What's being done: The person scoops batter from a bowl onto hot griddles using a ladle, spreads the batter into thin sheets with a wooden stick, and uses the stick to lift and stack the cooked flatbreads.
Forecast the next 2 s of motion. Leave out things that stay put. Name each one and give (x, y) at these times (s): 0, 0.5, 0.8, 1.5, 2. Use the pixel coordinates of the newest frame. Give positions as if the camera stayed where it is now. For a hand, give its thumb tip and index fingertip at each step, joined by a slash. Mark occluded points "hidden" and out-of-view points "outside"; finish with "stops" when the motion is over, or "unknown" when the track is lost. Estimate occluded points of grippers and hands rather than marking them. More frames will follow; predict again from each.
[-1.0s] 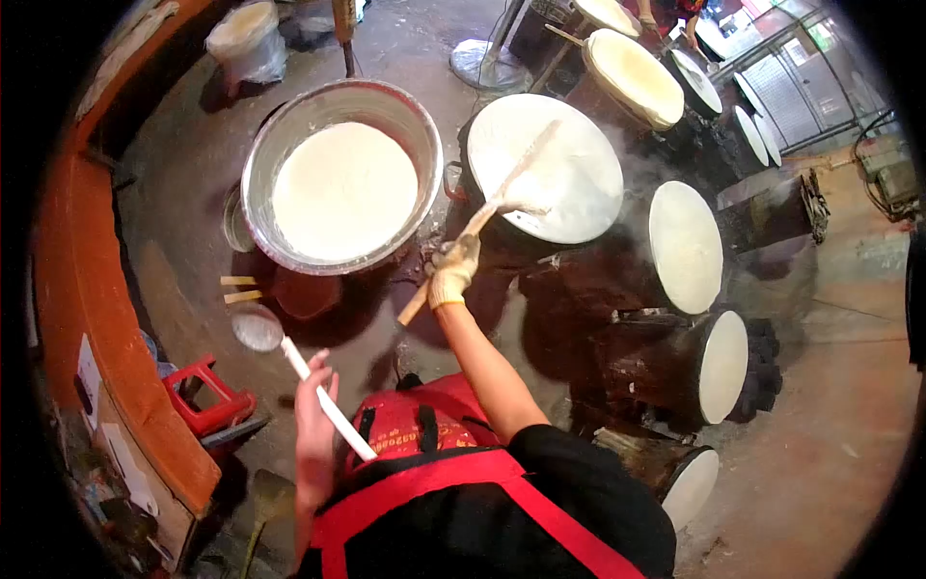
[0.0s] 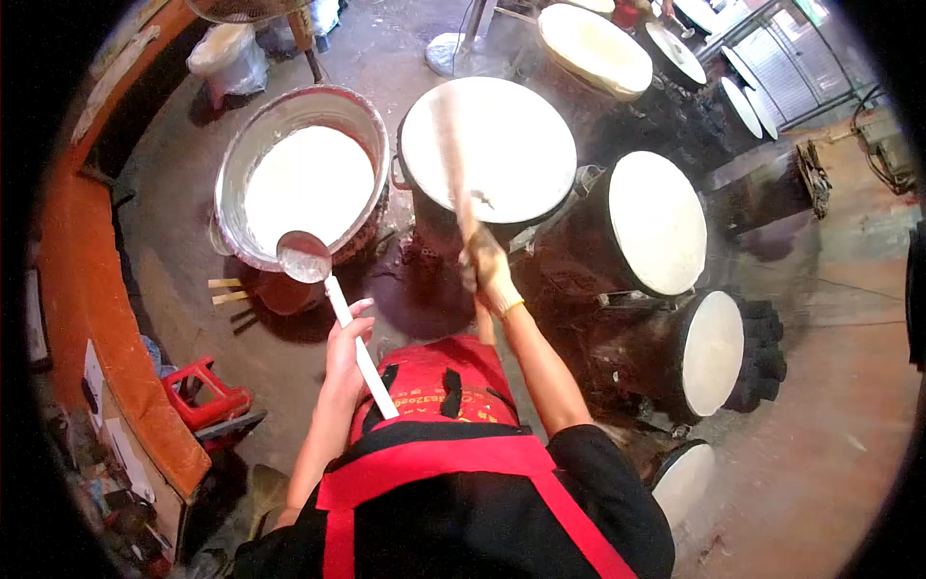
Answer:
metal ladle with white handle: (339, 304) (394, 275) (407, 261) (419, 247) (431, 211)
long wooden spreading stick: (464, 211) (521, 227) (565, 186) (543, 211) (527, 222)
left hand: (370, 323)/(368, 304) (425, 283)/(424, 281) (435, 272)/(432, 274) (433, 262)/(432, 268) (445, 224)/(439, 231)
right hand: (486, 241)/(479, 243) (554, 255)/(545, 260) (570, 204)/(561, 205) (536, 240)/(543, 227) (546, 272)/(548, 254)

